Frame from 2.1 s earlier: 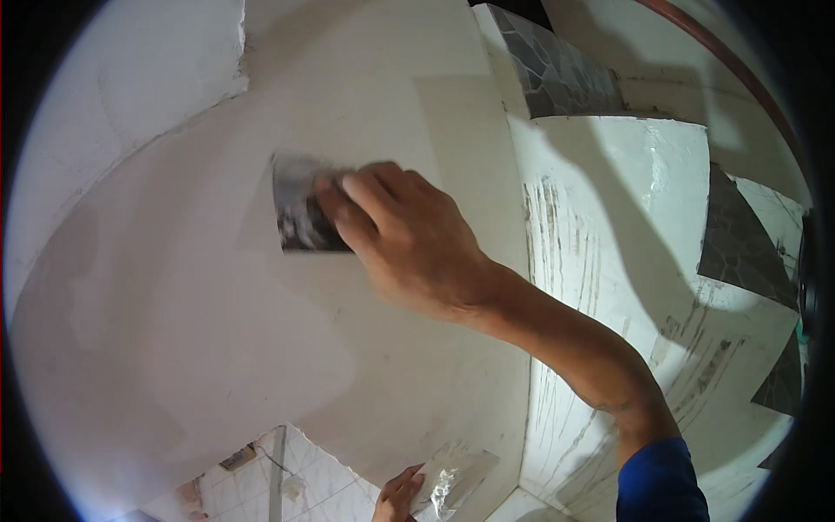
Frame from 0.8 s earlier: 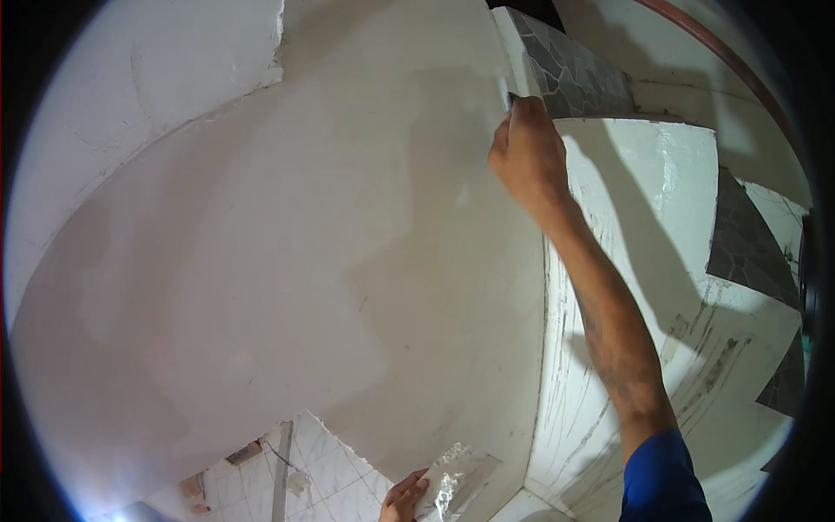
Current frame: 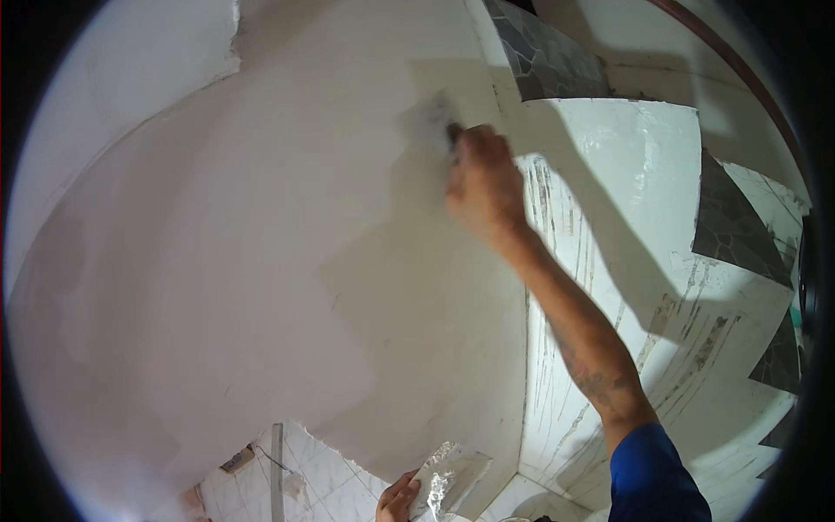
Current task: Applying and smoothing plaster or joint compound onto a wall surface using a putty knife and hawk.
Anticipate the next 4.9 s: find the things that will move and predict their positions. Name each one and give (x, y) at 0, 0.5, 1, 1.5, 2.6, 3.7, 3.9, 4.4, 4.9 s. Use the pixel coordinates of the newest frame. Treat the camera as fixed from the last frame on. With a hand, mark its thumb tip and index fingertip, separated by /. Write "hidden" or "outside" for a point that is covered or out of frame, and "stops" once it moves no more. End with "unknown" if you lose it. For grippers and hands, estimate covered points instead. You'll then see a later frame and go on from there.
dark metal scraper blade: (442, 128) (506, 139) (518, 218) (430, 340) (540, 400) (550, 445) (533, 452) (530, 377) (353, 86)
plaster-covered metal plate: (449, 482) (448, 485) (447, 485) (436, 497) (446, 488) (490, 434) (488, 440) (476, 446) (470, 452)
left hand: (419, 479)/(426, 468) (420, 481)/(426, 469) (425, 491)/(421, 471) (414, 490)/(420, 476) (424, 489)/(430, 477) (459, 418)/(474, 409) (461, 424)/(475, 416) (448, 435)/(460, 424) (447, 444)/(456, 432)
right hand: (460, 163)/(459, 141) (510, 164)/(509, 152) (518, 246)/(514, 224) (448, 352)/(435, 320) (547, 407)/(540, 403) (560, 462)/(541, 450) (550, 468)/(530, 457) (572, 364)/(536, 369) (403, 80)/(393, 83)

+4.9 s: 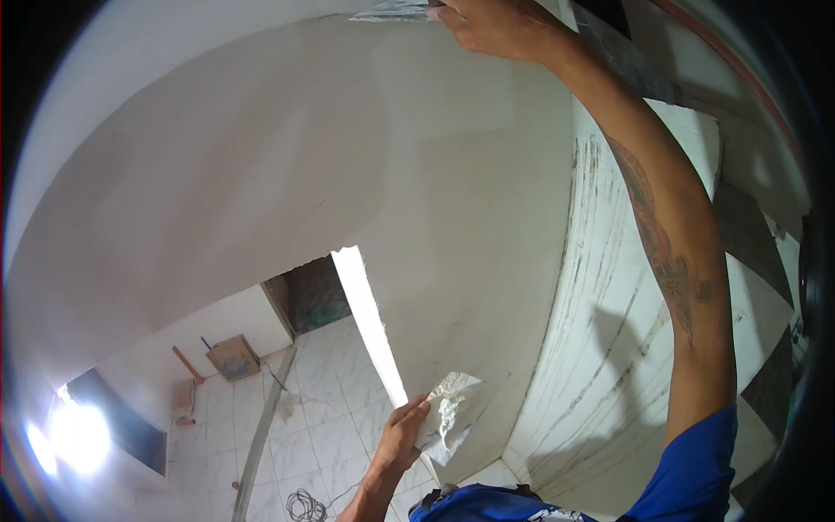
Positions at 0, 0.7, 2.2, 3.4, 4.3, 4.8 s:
dark metal scraper blade: (402, 12) hidden (501, 392) (480, 242) (465, 257) (457, 265)
plaster-covered metal plate: (447, 416) (454, 417) (452, 390) (445, 409) (430, 418) (420, 422)
left hand: (427, 400)/(441, 392) (426, 402)/(439, 397) (425, 377)/(437, 367) (414, 398)/(422, 389) (400, 410)/(408, 396) (392, 415)/(393, 401)
right hand: (452, 11)/(445, 15) (421, 32)/(386, 5) (512, 399)/(491, 394) (479, 258)/(471, 234) (438, 68)/(427, 42) (459, 283)/(448, 259)

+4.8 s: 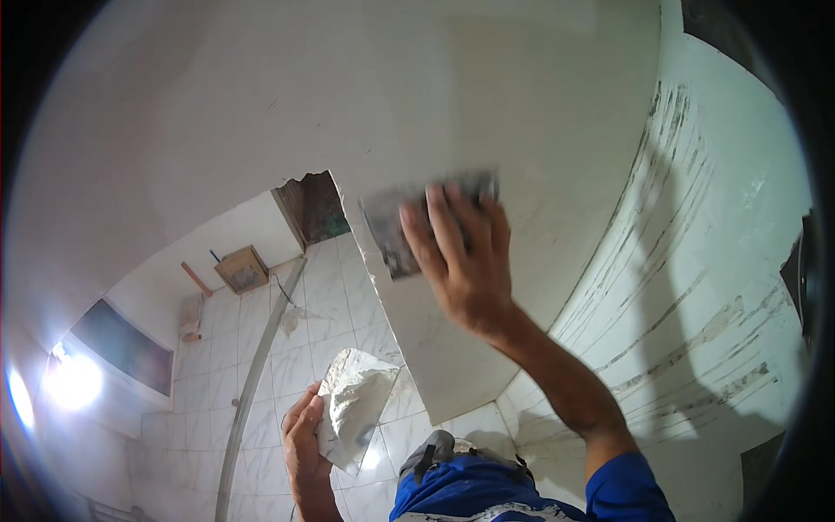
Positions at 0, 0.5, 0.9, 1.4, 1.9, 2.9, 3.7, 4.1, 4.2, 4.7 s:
dark metal scraper blade: (428, 219) (496, 62) outside (489, 345) (478, 403) (490, 35) (531, 277) (447, 17) (473, 120) (473, 283)
plaster-covered metal plate: (355, 408) (349, 407) (353, 398) (367, 379) (434, 375) (417, 388) (384, 396) stops
left hand: (318, 396)/(334, 374) (312, 396)/(325, 373) (314, 389)/(332, 365) (329, 364)/(351, 346) (408, 352)/(429, 337) (383, 368)/(401, 355) (351, 382)/(363, 363) (356, 380)/(372, 361) (352, 382)/(368, 363) (349, 382)/(364, 363)
right hand: (430, 244)/(412, 209) (526, 106)/(500, 50) (469, 7)/outside (508, 352)/(493, 330) (486, 420)/(469, 402) (537, 50)/(507, 8) (526, 285)/(520, 254) (482, 49)/(477, 15) (486, 141)/(471, 105) (481, 290)/(470, 263)

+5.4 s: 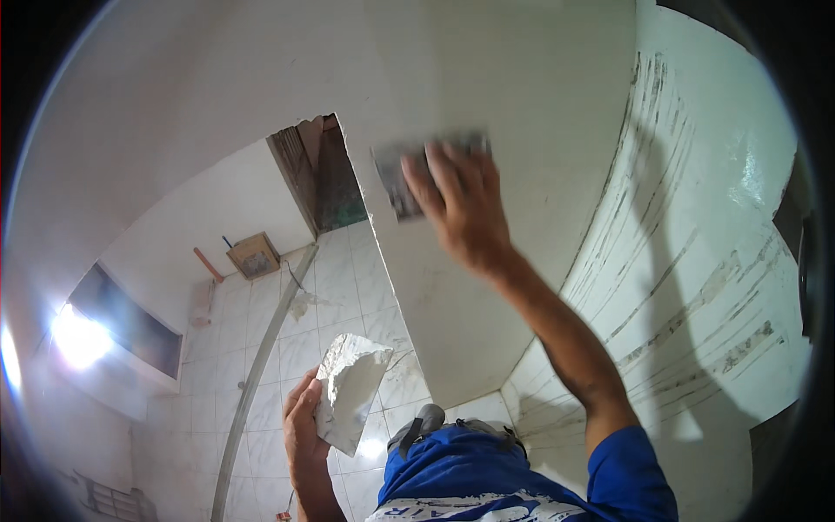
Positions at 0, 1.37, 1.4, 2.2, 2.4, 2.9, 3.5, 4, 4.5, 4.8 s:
dark metal scraper blade: (428, 172) (455, 10) outside outside (450, 120) (496, 55) (476, 284) (392, 146) (518, 52) (501, 102)
right hand: (432, 190)/(411, 159) (484, 74)/(455, 36) (484, 17)/outside outside (472, 137)/(444, 107) (529, 81)/(498, 42) (488, 289)/(472, 270) (406, 179)/(387, 141) (544, 83)/(513, 41) (529, 125)/(499, 92)

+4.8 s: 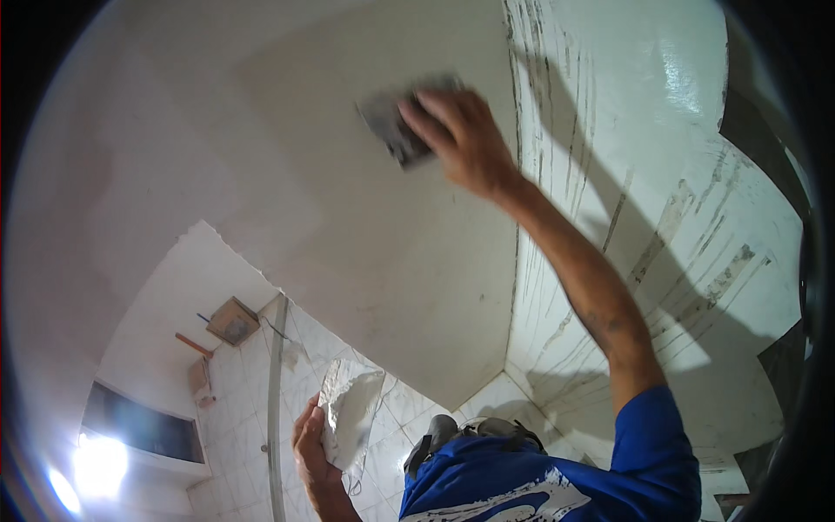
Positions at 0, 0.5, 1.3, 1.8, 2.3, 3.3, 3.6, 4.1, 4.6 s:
dark metal scraper blade: (411, 120) (476, 191) (512, 59) (429, 114) (459, 106) (481, 150) (453, 237) (465, 337) (543, 222)
plaster-covered metal plate: (350, 412) (355, 408) (354, 399) (358, 367) (353, 364) (363, 366) (363, 360) (421, 334) (422, 357)
left hand: (315, 407)/(325, 387) (319, 405)/(329, 384) (323, 391)/(342, 372) (326, 350)/(348, 336) (325, 343)/(349, 332) (333, 340)/(356, 335) (334, 364)/(348, 323) (403, 303)/(429, 300) (396, 327)/(417, 322)
right hand: (442, 132)/(406, 113) (494, 208)/(471, 179) (515, 77)/(521, 79) (456, 141)/(458, 105) (476, 124)/(480, 104) (478, 184)/(486, 151) (472, 260)/(456, 232) (482, 362)/(458, 340) (552, 237)/(549, 231)

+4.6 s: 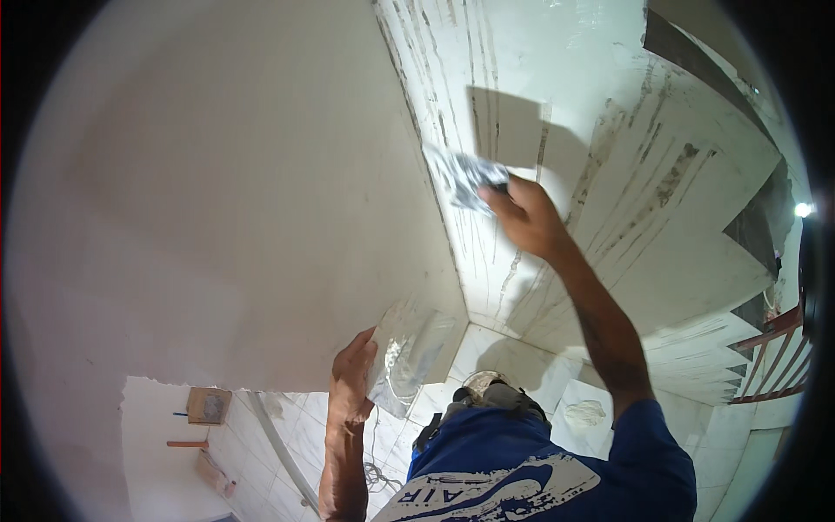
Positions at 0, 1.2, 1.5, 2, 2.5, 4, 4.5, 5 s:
dark metal scraper blade: (467, 180) (351, 209) (388, 226) (345, 205) (419, 144) (424, 182) (434, 318) (453, 282)
plaster-covered metal plate: (410, 356) (384, 406) (372, 421) (381, 413) (391, 423) (376, 400) (397, 319) (395, 330)
left hand: (372, 341)/(387, 326) (339, 387)/(354, 364) (325, 407)/(336, 382) (337, 407)/(346, 381) (343, 418)/(350, 390) (332, 385)/(340, 365) (364, 304)/(383, 286) (355, 325)/(369, 308)
right hand: (482, 191)/(475, 186) (362, 249)/(361, 195) (395, 241)/(382, 210) (362, 243)/(364, 185) (421, 172)/(419, 145) (435, 198)/(431, 189) (464, 325)/(435, 316) (493, 271)/(465, 269)

